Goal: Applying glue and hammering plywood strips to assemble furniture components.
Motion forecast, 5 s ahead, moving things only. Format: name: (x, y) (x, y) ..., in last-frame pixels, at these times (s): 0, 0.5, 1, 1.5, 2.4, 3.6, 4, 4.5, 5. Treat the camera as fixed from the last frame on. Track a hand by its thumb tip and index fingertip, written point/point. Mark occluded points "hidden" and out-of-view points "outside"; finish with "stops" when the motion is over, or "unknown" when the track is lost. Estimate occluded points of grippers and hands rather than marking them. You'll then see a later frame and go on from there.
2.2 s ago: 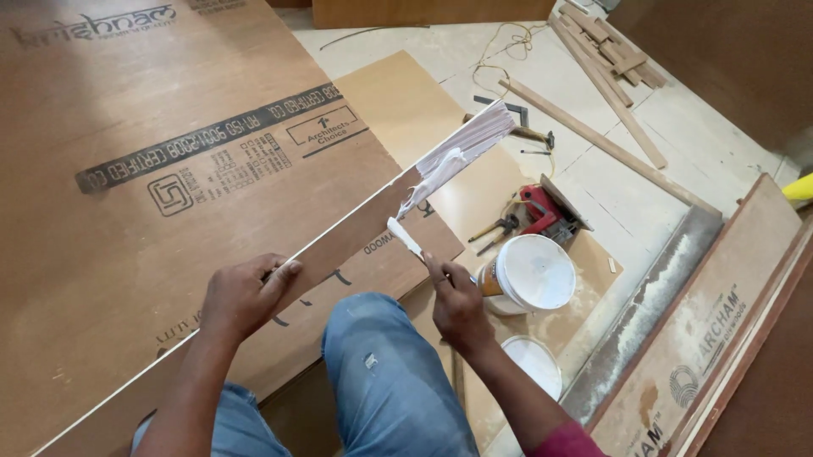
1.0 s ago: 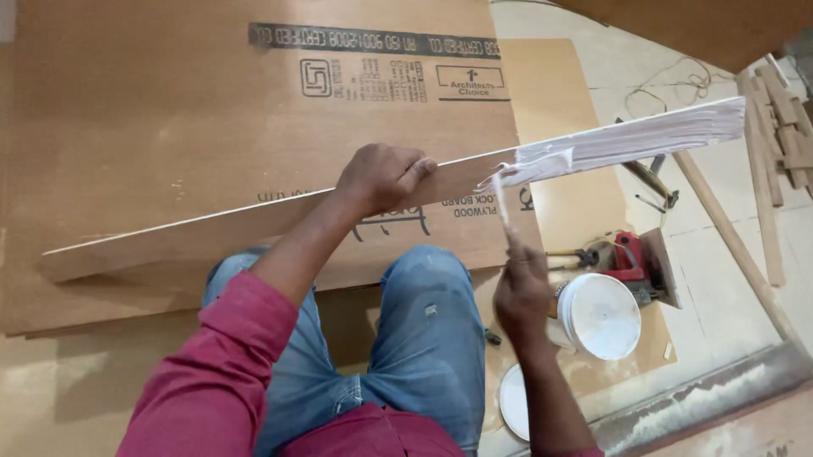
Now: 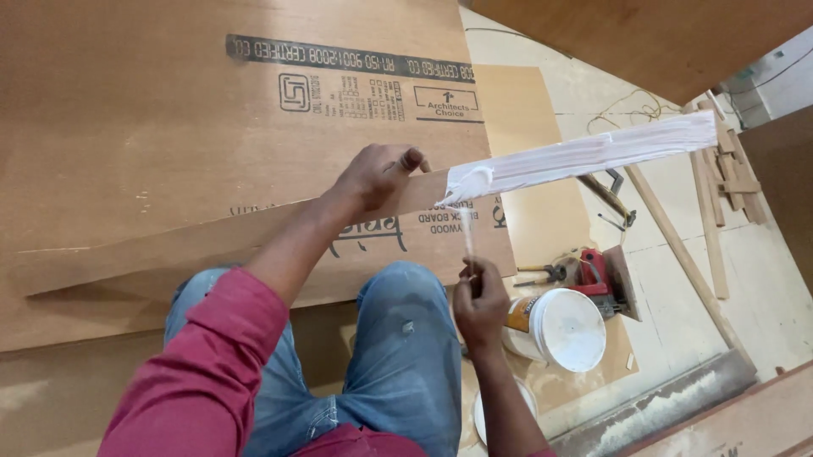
long plywood strip: (394, 197) (438, 193) (460, 168) (415, 193) (397, 198) (439, 193) (461, 188) (466, 188) (456, 197)
thin wooden glue spreader stick: (470, 254) (484, 215) (498, 191) (478, 191) (476, 191) (461, 205) (489, 225) (452, 222) (442, 252)
left hand: (421, 151)/(423, 171) (363, 224)/(361, 173) (243, 259)/(207, 221) (154, 310)/(132, 262) (144, 320)/(122, 281) (259, 309)/(216, 262) (316, 291)/(278, 251) (330, 286)/(302, 245) (322, 287)/(295, 249)
right hand: (464, 272)/(465, 252) (456, 196)/(450, 208) (488, 163)/(485, 168) (470, 191)/(468, 191) (472, 210)/(474, 194) (460, 230)/(458, 210) (492, 246)/(489, 228) (465, 244)/(457, 223) (461, 275)/(453, 245)

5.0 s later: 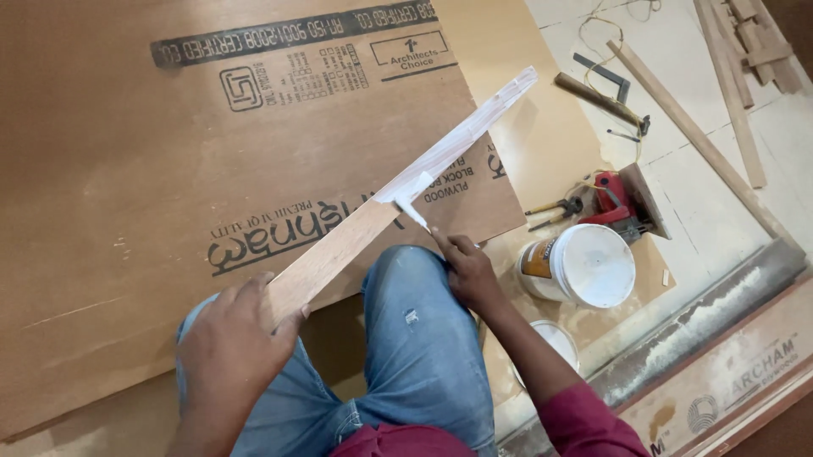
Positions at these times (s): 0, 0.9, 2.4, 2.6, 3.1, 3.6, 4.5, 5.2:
long plywood strip: (422, 174) (417, 199) (408, 205) (410, 201) (402, 203) (406, 203) (399, 201) (400, 200)
thin wooden glue spreader stick: (429, 230) (417, 265) (403, 262) (373, 284) (444, 241) (354, 321) (349, 368) (346, 340)
left hand: (298, 312)/(260, 277) (309, 296)/(343, 283) (305, 296)/(343, 289) (308, 293)/(343, 290) (304, 285)/(341, 278) (307, 284)/(342, 281) (303, 273)/(339, 257) (305, 268)/(342, 256)
right hand: (456, 249)/(440, 220) (448, 293)/(428, 263) (425, 292)/(410, 264) (402, 314)/(383, 285) (456, 266)/(447, 247) (395, 358)/(367, 320) (394, 383)/(364, 348) (375, 373)/(349, 339)

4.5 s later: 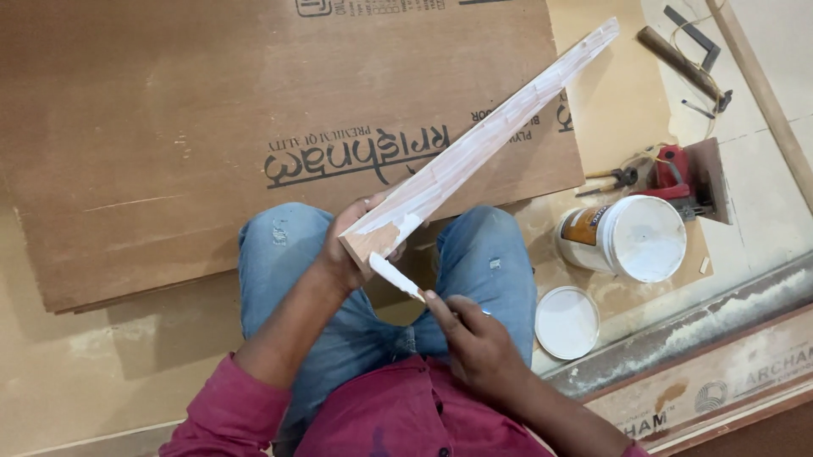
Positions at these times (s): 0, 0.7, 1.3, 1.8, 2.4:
long plywood strip: (489, 136) (490, 134) (490, 138) (493, 137) (508, 133)
thin wooden glue spreader stick: (419, 294) (423, 267) (423, 261) (423, 279) (677, 187)
left hand: (377, 197)/(413, 186) (381, 192)/(416, 186) (381, 190)/(415, 187) (372, 192)/(404, 198) (386, 185)/(389, 210)
right hand: (459, 316)/(439, 278) (447, 303)/(428, 266) (448, 309)/(425, 268) (461, 308)/(441, 274) (659, 213)/(667, 193)

